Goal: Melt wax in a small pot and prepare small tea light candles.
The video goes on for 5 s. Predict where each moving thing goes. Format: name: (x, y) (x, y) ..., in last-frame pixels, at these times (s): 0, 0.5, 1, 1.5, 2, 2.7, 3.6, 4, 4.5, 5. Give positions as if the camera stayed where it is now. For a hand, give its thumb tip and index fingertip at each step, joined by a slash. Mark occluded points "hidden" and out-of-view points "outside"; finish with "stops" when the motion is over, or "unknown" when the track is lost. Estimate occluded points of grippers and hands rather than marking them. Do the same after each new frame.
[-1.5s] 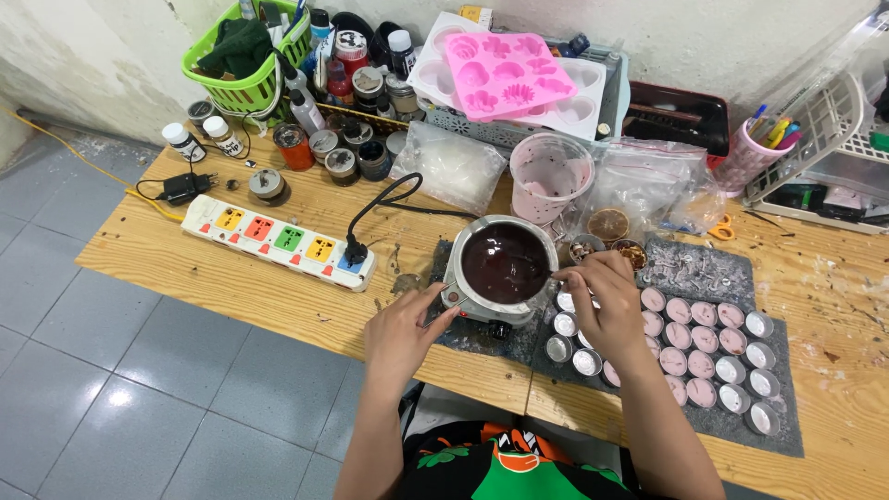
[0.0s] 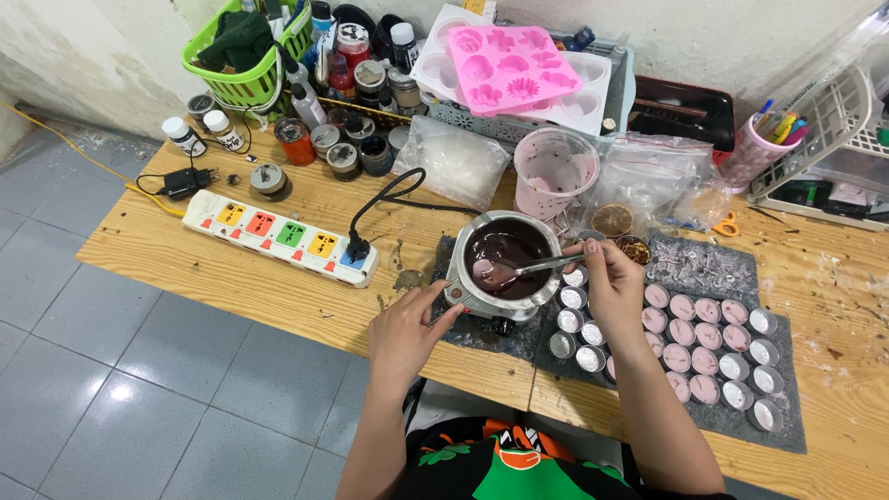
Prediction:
metal spoon: (533, 267) (559, 237) (551, 221) (553, 217) (549, 213) (545, 210) (542, 216) (529, 221) (561, 223) (561, 223)
metal tweezers: hidden (632, 326) (632, 326) (632, 326) (628, 307) (630, 305) (591, 272) (631, 278) (650, 279) (646, 284)
small pink wax lump with wick: (482, 268) (510, 255) (518, 257) (523, 260) (520, 260) (525, 258) (523, 268) hidden hidden hidden
left hand: (463, 312)/(444, 284) (452, 287)/(424, 259) (555, 184)/(552, 185) (554, 184)/(546, 186) (548, 185)/(540, 188) (543, 177)/(534, 178) (537, 189)/(530, 184) (523, 196)/(520, 186) (522, 182)/(520, 177) (520, 249)/(531, 232)
right hand: (589, 244)/(566, 251) (616, 195)/(595, 208) (571, 148)/(564, 172) (578, 151)/(578, 147) (626, 322)/(643, 320) (611, 303)/(620, 290) (598, 282)/(602, 275) (635, 290)/(640, 282) (647, 289)/(654, 282) (646, 294)/(650, 289)

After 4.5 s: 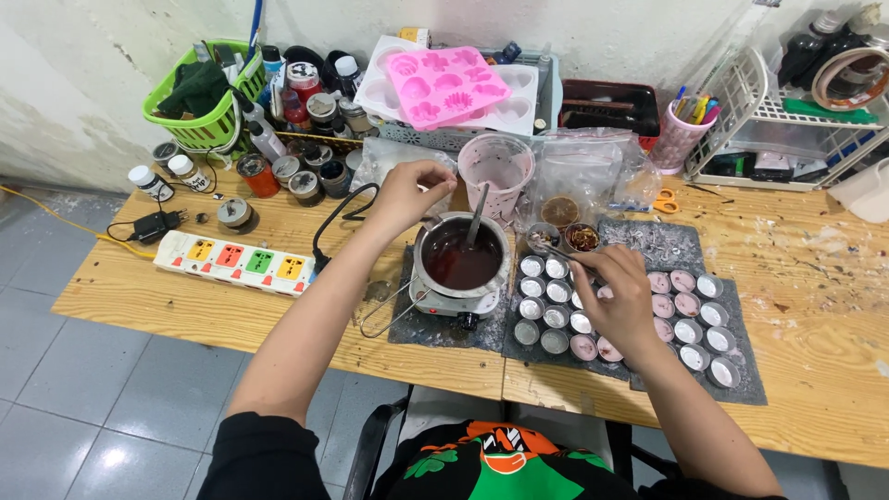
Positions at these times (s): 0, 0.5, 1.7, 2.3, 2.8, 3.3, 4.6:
metal tweezers: (561, 254) (571, 262) (544, 271) (565, 271) (571, 271) (574, 270) (687, 257)
left hand: (452, 186)/(450, 182) (458, 247)/(466, 230) (410, 321)/(386, 298) (402, 313)/(383, 292) (393, 307)/(373, 284) (387, 303)/(369, 282) (363, 287)/(377, 285)
right hand: (571, 266)/(575, 259) (580, 273)/(583, 268) (552, 276)/(558, 272) (559, 275)/(562, 273) (562, 276)/(569, 274) (560, 272)/(565, 269) (676, 252)/(676, 249)

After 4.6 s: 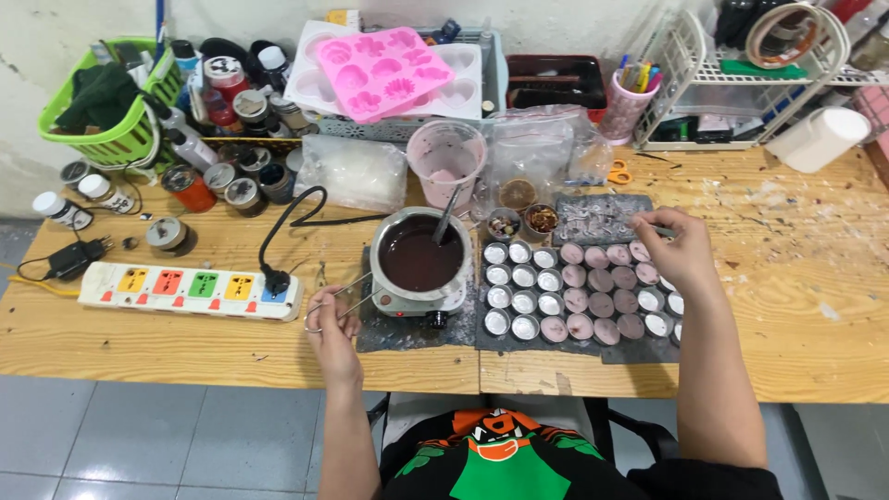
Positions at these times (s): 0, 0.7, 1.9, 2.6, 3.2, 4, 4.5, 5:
metal tweezers: (647, 228) (646, 234) (612, 307) (455, 253) (455, 255) (496, 251) (541, 287) (512, 299)
pink tea light candle: (554, 329) (554, 329) (554, 329) (417, 270) stops
right hand: (636, 222)/(635, 220) (631, 233)/(636, 230) (602, 307)/(607, 296) (452, 254)/(450, 242) (453, 270)/(451, 260) (515, 262)/(503, 251) (540, 294)/(546, 293) (484, 248)/(494, 203)

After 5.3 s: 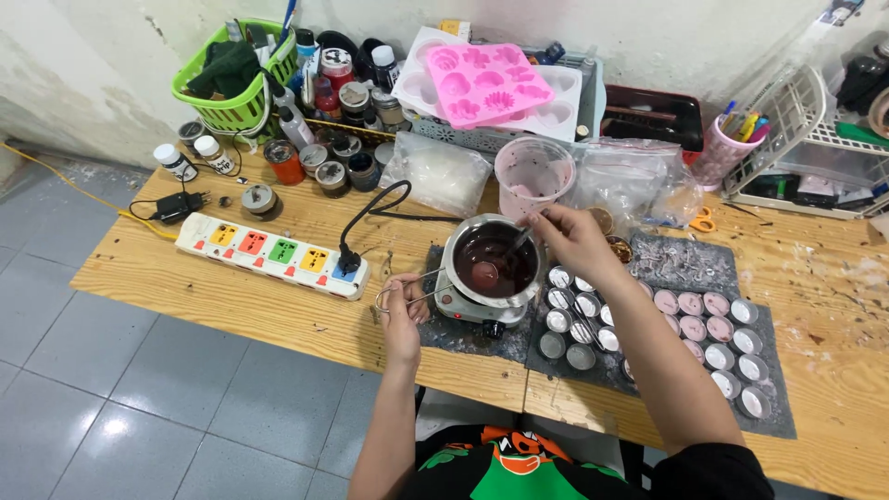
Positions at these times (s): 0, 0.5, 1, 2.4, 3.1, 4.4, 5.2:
metal spoon: (524, 236) (539, 249) (530, 246) (516, 255) (527, 253) (525, 253) (521, 246)
left hand: (394, 281)/(414, 279) (395, 282)/(416, 279) (397, 283)/(417, 279) (397, 282)/(401, 272) (435, 300)/(415, 272) stops
right hand: (532, 223)/(521, 223) (554, 234)/(542, 244) (591, 218)/(571, 225) (543, 265)/(536, 263) (558, 239)/(544, 240) (550, 243)/(538, 241) (548, 256)/(541, 252)

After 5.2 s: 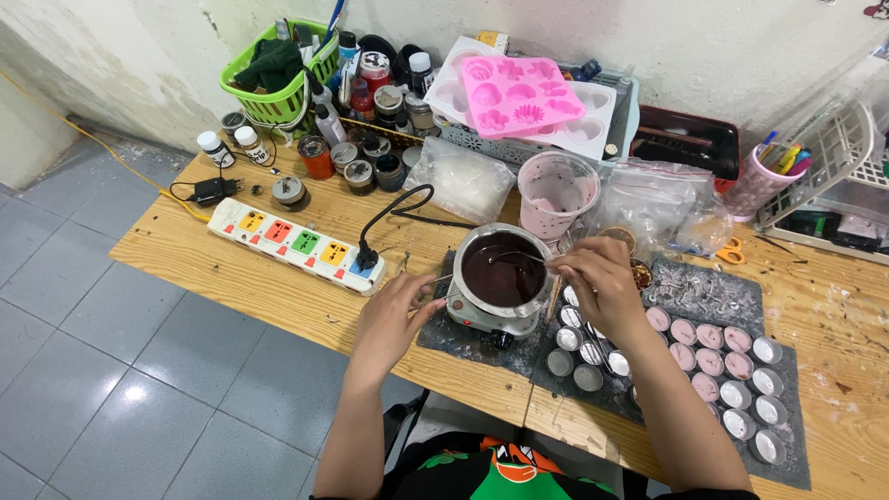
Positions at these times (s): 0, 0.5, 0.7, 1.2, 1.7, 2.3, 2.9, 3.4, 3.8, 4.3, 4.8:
metal spoon: (531, 257) (532, 270) (528, 270) (533, 268) (538, 271) (537, 273) (531, 278) (531, 270) (544, 273) (548, 280) (554, 275)
left hand: (442, 307)/(431, 280) (444, 306)/(435, 279) (447, 306)/(436, 281) (458, 312)/(435, 290) (458, 312)/(438, 292) (458, 311)/(441, 289) stops
right hand: (559, 270)/(552, 265) (554, 288)/(552, 279) (548, 288)/(545, 278) (548, 284)/(543, 273) (553, 286)/(549, 279) (553, 289)/(547, 282) (552, 292)/(544, 283) (551, 291)/(544, 282) (556, 287)/(555, 280) (560, 287)/(558, 282) (577, 259)/(564, 262)

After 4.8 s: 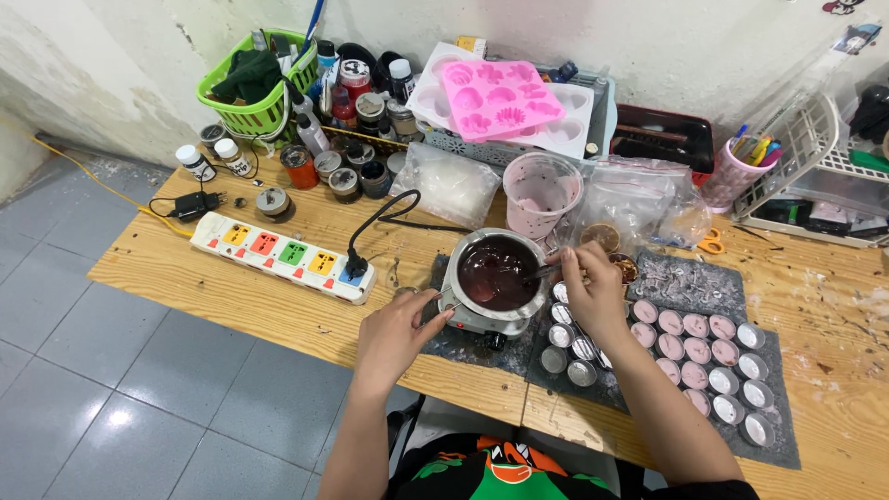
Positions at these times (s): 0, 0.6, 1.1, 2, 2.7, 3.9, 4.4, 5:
metal spoon: (543, 272) (535, 258) (525, 272) (528, 289) (531, 275) (520, 279) stops
right hand: (564, 255)/(552, 259) (568, 264)/(556, 262) (547, 289)/(543, 285) (548, 298)/(545, 292) (548, 291)/(545, 283) (536, 291)/(532, 283) (537, 291)/(533, 284) (549, 285)/(543, 282)

